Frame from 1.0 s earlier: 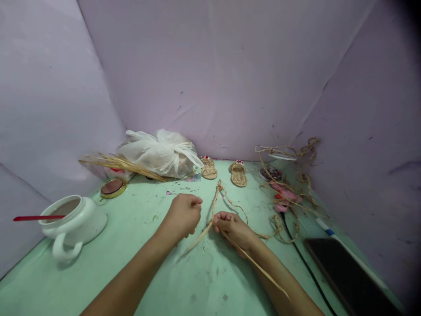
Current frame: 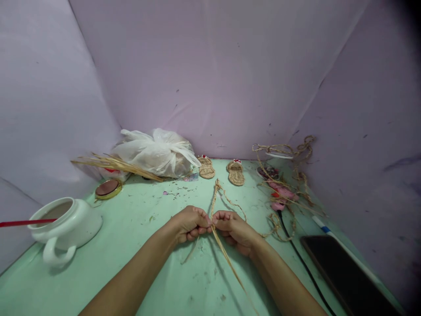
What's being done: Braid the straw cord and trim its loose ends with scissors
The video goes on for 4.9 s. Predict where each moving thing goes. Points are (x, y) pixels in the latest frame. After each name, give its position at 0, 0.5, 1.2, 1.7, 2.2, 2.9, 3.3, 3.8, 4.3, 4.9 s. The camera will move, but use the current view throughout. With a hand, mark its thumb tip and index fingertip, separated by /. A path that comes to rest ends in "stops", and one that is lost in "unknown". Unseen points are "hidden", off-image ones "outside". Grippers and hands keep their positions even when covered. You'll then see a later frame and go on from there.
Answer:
left hand: (212, 219)/(212, 226) (215, 222)/(214, 226) (213, 221)/(213, 221) (215, 224)/(213, 224) (216, 243)/(217, 241) (214, 228)/(210, 229) (216, 225)/(213, 224) (216, 224)/(215, 226) (209, 226)/(205, 231) (209, 220)/(209, 225)
right hand: (212, 223)/(214, 223) (213, 229)/(214, 228) (213, 230)/(213, 238) (216, 226)/(215, 229) (213, 227)/(212, 226) (218, 233)/(213, 233) (218, 238)/(214, 239) (223, 215)/(223, 228) (213, 227)/(216, 230) (211, 225)/(213, 231)

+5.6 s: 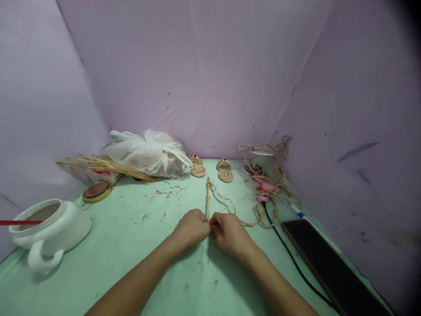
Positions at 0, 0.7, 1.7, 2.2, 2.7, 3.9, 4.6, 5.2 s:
right hand: (213, 229)/(210, 232) (214, 221)/(213, 230) (205, 223)/(207, 227) (205, 227)/(207, 230) (208, 242)/(202, 242) (206, 229)/(207, 230) (212, 236)/(208, 239) (209, 216)/(207, 227)

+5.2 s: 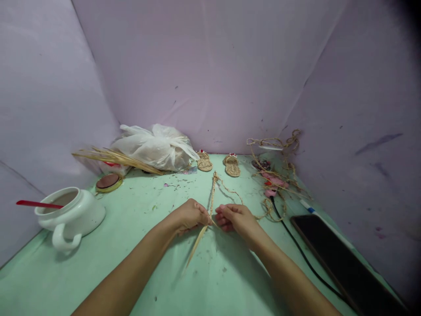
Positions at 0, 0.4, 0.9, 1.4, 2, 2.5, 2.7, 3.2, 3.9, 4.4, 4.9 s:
left hand: (213, 217)/(210, 224) (211, 223)/(206, 228) (213, 221)/(213, 227) (215, 219)/(212, 224) (214, 219)/(212, 225) (212, 227)/(207, 231) (216, 241)/(214, 242) (215, 221)/(216, 228) (215, 227)/(213, 231) (216, 224)/(212, 232) (214, 242)/(216, 242)
right hand: (217, 207)/(215, 218) (212, 222)/(215, 223) (211, 218)/(214, 221) (216, 226)/(215, 228) (215, 225)/(215, 231) (213, 225)/(215, 227) (216, 226)/(215, 227) (212, 221)/(214, 226) (217, 238)/(214, 243) (214, 223)/(214, 228) (214, 228)/(214, 229)

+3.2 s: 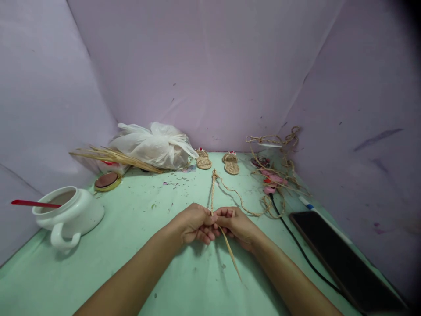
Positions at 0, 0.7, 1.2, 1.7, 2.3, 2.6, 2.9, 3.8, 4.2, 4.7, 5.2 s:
left hand: (214, 219)/(215, 225) (214, 225)/(212, 228) (215, 222)/(211, 230) (213, 240)/(215, 239) (214, 223)/(215, 230) (212, 227)/(210, 234) (214, 226)/(211, 230) (205, 232)/(204, 233) (219, 246)/(221, 244) (211, 228)/(214, 230) (216, 221)/(213, 228)
right hand: (211, 218)/(213, 223) (216, 236)/(213, 240) (213, 221)/(213, 225) (213, 226)/(213, 226) (210, 222)/(214, 227) (217, 228)/(214, 231) (215, 239)/(210, 241) (210, 227)/(211, 229) (213, 228)/(210, 226) (211, 225)/(211, 228) (221, 229)/(217, 232)

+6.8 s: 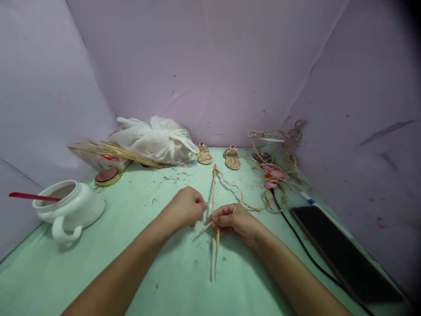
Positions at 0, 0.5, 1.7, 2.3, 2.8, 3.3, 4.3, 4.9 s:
braided straw cord: (213, 190) (215, 190) (213, 189) (215, 182) (219, 181) stops
left hand: (208, 216)/(207, 219) (215, 223)/(212, 229) (209, 220)/(207, 224) (189, 187)/(190, 191) (194, 213)/(195, 223) (212, 197)/(210, 198) (216, 204)/(212, 205) (213, 205)/(214, 210)
right hand: (214, 224)/(213, 222) (217, 226)/(214, 226) (217, 211)/(207, 208) (211, 206)/(207, 211) (215, 199)/(212, 204) (213, 202)/(208, 204) (219, 196)/(215, 198) (218, 198)/(216, 201)

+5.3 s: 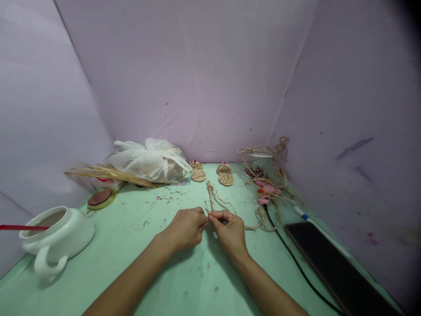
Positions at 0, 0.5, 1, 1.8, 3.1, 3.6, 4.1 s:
left hand: (204, 226)/(206, 233) (204, 216)/(203, 221) (207, 214)/(208, 217) (206, 216)/(211, 219) (208, 212)/(208, 216) (211, 215)/(212, 219) (198, 208)/(205, 208)
right hand: (211, 217)/(209, 218) (209, 216)/(209, 216) (210, 220)/(206, 222) (212, 217)/(209, 218) (214, 215)/(209, 214) (215, 217)/(214, 222) (219, 221)/(220, 226)

